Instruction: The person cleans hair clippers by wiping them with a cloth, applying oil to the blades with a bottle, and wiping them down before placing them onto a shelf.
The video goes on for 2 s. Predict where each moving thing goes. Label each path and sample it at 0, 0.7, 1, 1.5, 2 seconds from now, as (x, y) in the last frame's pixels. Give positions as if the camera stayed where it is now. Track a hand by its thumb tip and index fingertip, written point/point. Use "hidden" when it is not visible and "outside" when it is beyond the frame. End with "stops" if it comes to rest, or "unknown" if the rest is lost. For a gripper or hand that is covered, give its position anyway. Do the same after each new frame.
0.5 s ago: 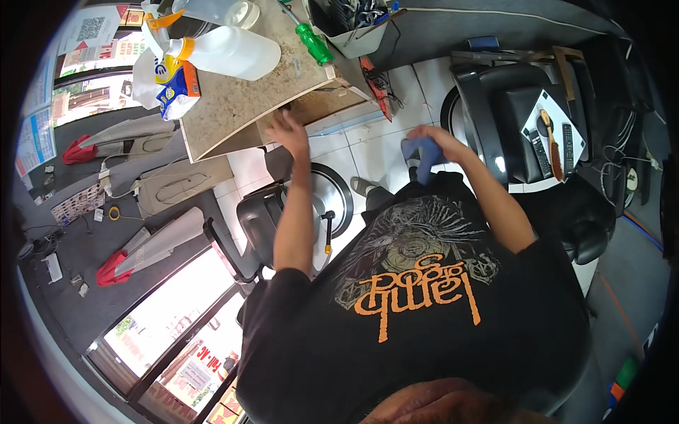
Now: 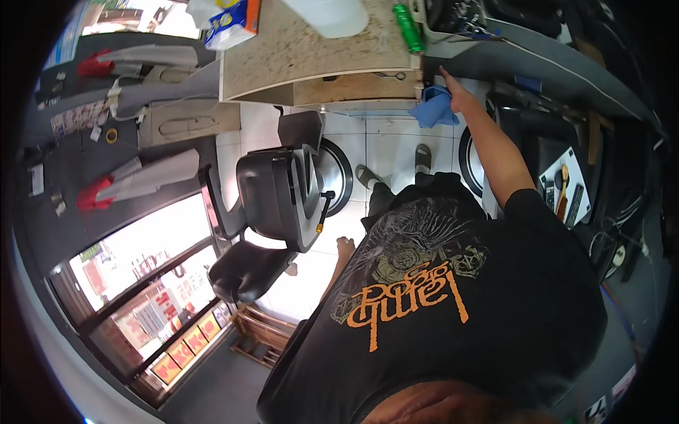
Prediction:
blue cloth: (434, 109) (430, 106) (429, 104) (438, 107) (456, 135)
black hair clipper: (430, 74) (437, 78) (439, 78) (443, 77) (463, 105)
small oil bottle: hidden hidden (343, 213) (373, 161) hidden
left hand: (352, 239)/(343, 236) (348, 198)/(348, 200) (346, 209)/(346, 211) (381, 161)/(379, 155) (453, 129)/(445, 128)
right hand: (438, 66)/(425, 90) (443, 70)/(431, 75) (450, 70)/(435, 72) (452, 66)/(441, 70) (463, 95)/(454, 107)

